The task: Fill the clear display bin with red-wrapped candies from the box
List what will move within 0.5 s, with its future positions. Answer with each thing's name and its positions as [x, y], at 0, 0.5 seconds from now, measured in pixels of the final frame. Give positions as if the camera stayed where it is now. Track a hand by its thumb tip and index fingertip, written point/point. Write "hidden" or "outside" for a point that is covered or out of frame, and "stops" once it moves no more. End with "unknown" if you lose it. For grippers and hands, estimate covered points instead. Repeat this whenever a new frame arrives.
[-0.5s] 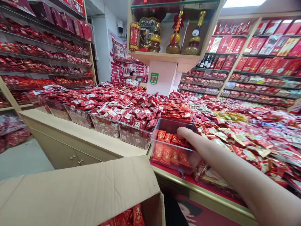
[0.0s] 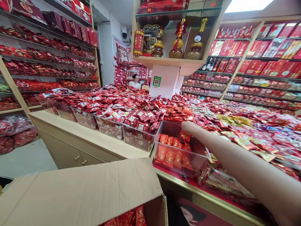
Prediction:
red-wrapped candy with gold print: [186, 136] outside
right hand: [180, 130]/[181, 130] outside

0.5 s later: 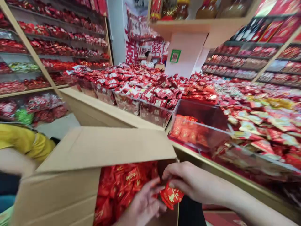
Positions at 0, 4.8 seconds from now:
left hand: [160, 201]/[159, 182] [137, 181]/[136, 181]
right hand: [175, 183]/[167, 186] [197, 105]/[198, 106]

